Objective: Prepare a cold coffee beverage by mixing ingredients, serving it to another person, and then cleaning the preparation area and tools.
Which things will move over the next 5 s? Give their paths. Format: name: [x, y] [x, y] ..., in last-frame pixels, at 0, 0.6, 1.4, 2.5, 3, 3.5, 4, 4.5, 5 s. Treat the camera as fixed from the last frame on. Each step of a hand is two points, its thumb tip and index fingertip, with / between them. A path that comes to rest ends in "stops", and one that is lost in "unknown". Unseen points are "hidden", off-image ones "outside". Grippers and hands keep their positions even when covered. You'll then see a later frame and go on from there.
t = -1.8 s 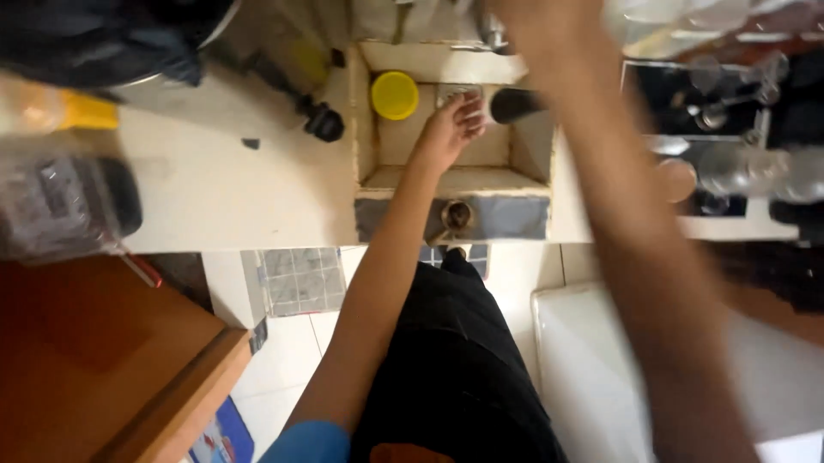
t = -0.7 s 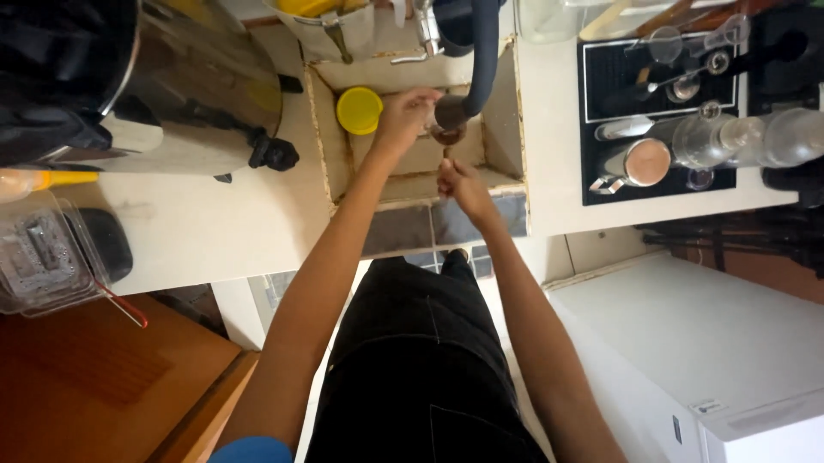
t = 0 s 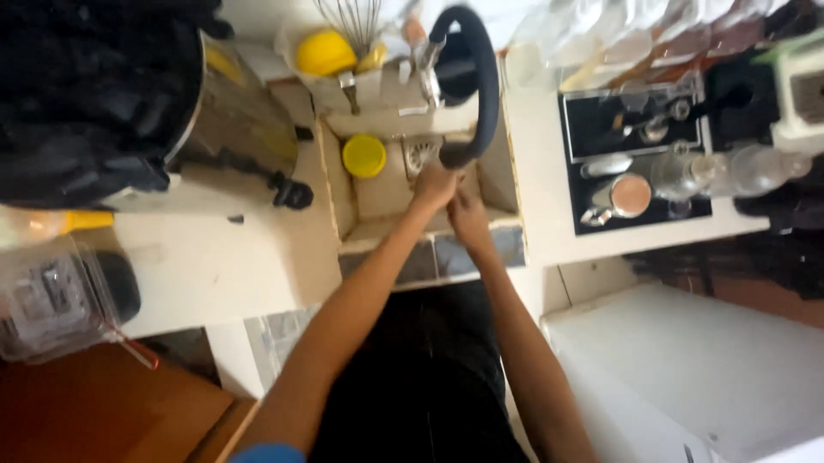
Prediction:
small glass espresso cup with handle: [447, 180] [457, 187] [456, 191] [444, 216] [441, 211] [437, 204] [445, 197] stops
left hand: [459, 172]/[454, 180] [460, 180]/[442, 196] [443, 190]/[447, 192] [468, 197]/[462, 159] [468, 202]/[473, 162] [441, 186]/[440, 170] [450, 183]/[438, 165] [449, 183]/[446, 168] [448, 192]/[446, 179]
right hand: [453, 196]/[445, 203] [457, 197]/[455, 191] [462, 207]/[462, 205] [450, 220]/[443, 227] [457, 209]/[448, 222] [449, 217]/[448, 230] [457, 211]/[449, 226] [459, 211]/[457, 226] [454, 212]/[451, 212]

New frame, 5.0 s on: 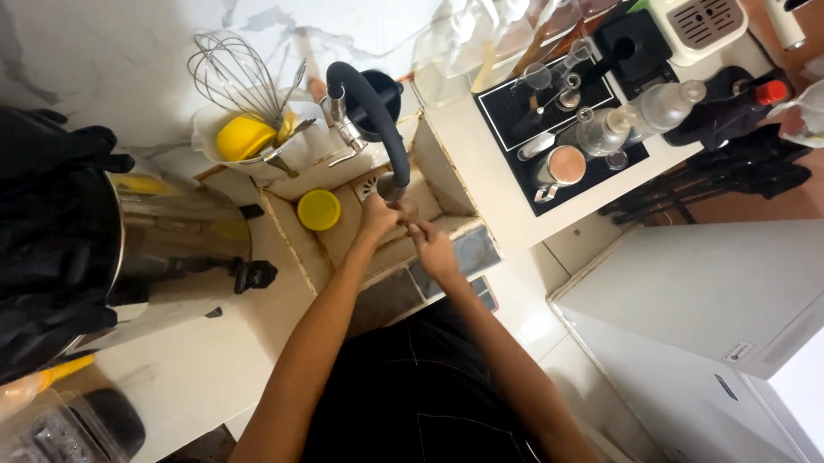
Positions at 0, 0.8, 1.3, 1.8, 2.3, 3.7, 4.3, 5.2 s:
small glass espresso cup with handle: [404, 210] [386, 228] [380, 218] [368, 205] [379, 207] [394, 237] [401, 231] [409, 229]
left hand: [405, 209]/[399, 197] [375, 221]/[372, 218] [361, 203]/[387, 205] [360, 195]/[368, 189] [382, 200]/[370, 186] [407, 216]/[407, 212] [409, 215]/[413, 220] [392, 205]/[418, 208]
right hand: [413, 225]/[412, 226] [390, 239]/[396, 236] [382, 235]/[393, 226] [367, 228]/[368, 216] [380, 224]/[380, 230] [399, 251]/[407, 233] [407, 246]/[411, 232] [414, 234]/[406, 241]

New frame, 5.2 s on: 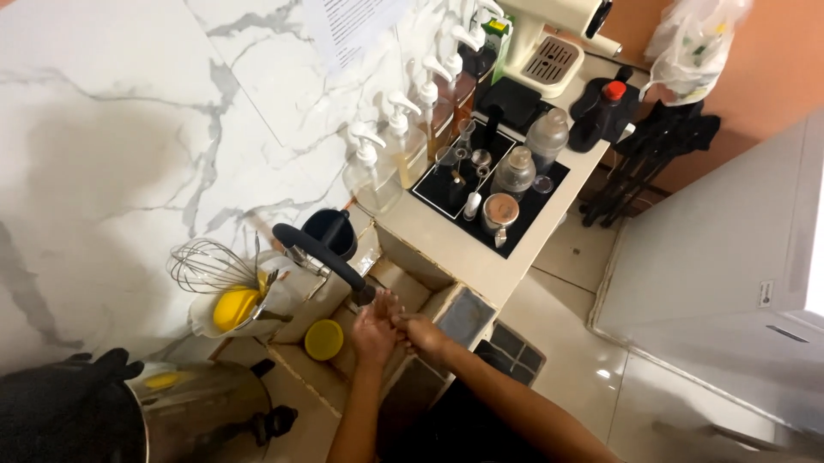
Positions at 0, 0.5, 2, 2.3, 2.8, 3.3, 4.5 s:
small glass espresso cup with handle: [389, 316] [386, 308] [412, 318] [409, 319] [389, 311] [387, 306] [382, 315]
left hand: [363, 305]/[385, 295] [372, 315]/[379, 322] [408, 301]/[413, 295] [390, 300]/[410, 292] [365, 300]/[371, 298] [374, 304]/[387, 306] [363, 307]/[385, 301]
right hand: [396, 318]/[393, 327] [396, 324]/[400, 323] [411, 329]/[419, 327] [412, 325]/[413, 318] [412, 316]/[410, 325] [404, 307]/[399, 319] [389, 319]/[387, 312]

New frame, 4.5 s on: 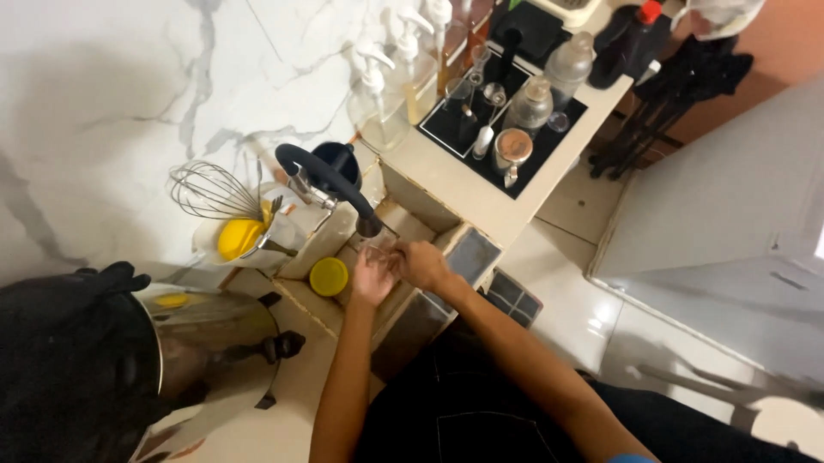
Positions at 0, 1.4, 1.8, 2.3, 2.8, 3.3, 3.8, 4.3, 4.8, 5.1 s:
small glass espresso cup with handle: [384, 253] [362, 257] [376, 251] [375, 249] [370, 252] [367, 249] [363, 251] [366, 252] [370, 253] [373, 231]
left hand: [364, 244]/[386, 239] [334, 257]/[350, 246] [342, 252]/[370, 242] [346, 251]/[366, 242] [370, 257]/[365, 251] [358, 250]/[357, 245] [366, 249]/[361, 239] [377, 242]/[364, 241] [377, 249]/[375, 243] [359, 234]/[364, 230]
right hand: [391, 257]/[389, 250] [367, 238]/[365, 233] [385, 220]/[378, 229] [387, 225]/[388, 227] [379, 252]/[381, 259] [379, 243]/[375, 255] [374, 255]/[380, 267] [377, 259]/[382, 272] [382, 252]/[386, 268] [388, 232]/[387, 245]

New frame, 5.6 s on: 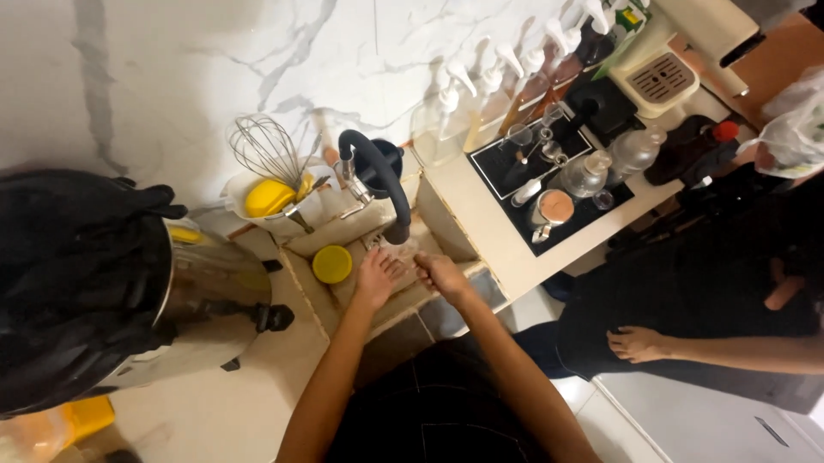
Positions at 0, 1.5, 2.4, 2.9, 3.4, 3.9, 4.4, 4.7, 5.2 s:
left hand: [376, 249]/[392, 249] [376, 277]/[390, 277] [338, 238]/[333, 221] [395, 311]/[395, 309] outside outside outside/[541, 462] outside outside
right hand: [419, 254]/[415, 268] [471, 175]/[480, 163] [419, 361]/[428, 333] [456, 459]/[456, 449] outside/[532, 459] outside outside outside outside

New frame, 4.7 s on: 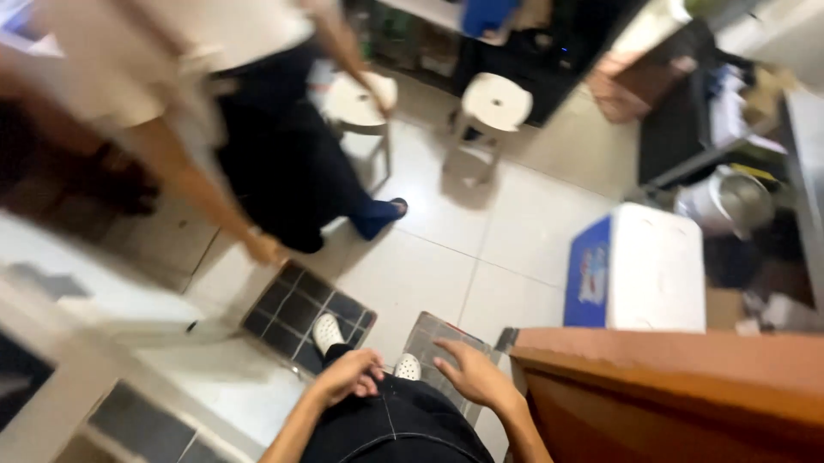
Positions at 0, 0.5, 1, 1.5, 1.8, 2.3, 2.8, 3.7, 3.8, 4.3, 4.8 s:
left hand: [380, 364]/[387, 381] [510, 330]/[498, 305] [599, 261]/[593, 216] [588, 257]/[569, 186] [603, 227]/[584, 156] [608, 132]/[608, 60] [593, 51]/outside outside outside outside outside
right hand: [436, 361]/[437, 340] [563, 343]/[565, 313] [643, 286]/[666, 242] [654, 244]/[675, 198] [667, 209]/[683, 159] [674, 117]/[685, 73] [634, 3]/outside outside outside outside outside

